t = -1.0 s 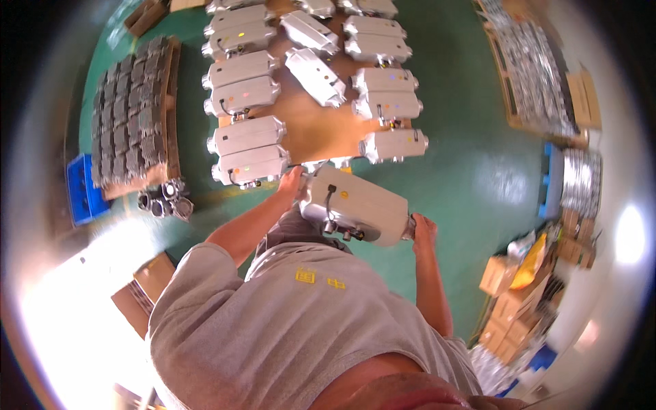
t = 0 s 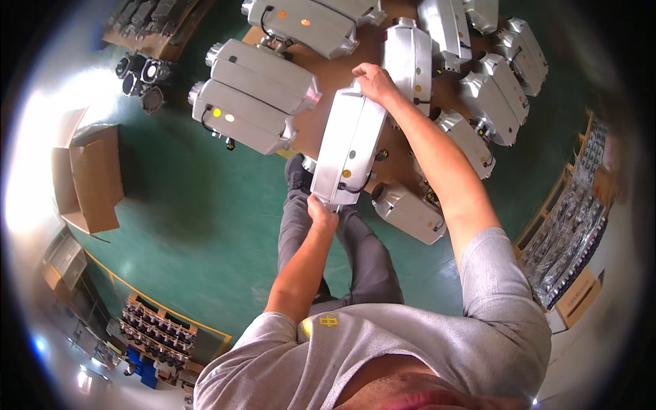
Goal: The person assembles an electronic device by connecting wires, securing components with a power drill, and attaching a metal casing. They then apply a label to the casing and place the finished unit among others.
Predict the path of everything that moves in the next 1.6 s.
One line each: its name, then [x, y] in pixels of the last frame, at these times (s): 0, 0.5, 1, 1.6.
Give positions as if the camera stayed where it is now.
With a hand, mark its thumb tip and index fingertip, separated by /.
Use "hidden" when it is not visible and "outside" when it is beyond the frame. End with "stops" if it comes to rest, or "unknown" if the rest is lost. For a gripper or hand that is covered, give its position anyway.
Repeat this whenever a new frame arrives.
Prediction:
silver metal-cased heater unit: [348, 143] [354, 134] [352, 133] [348, 129]
left hand: [313, 191]/[322, 184] [324, 180]/[334, 175] [318, 176]/[330, 172] [262, 221]/[265, 221]
right hand: [360, 76]/[355, 71] [361, 70]/[357, 64] [359, 72]/[354, 65] [419, 257]/[418, 257]

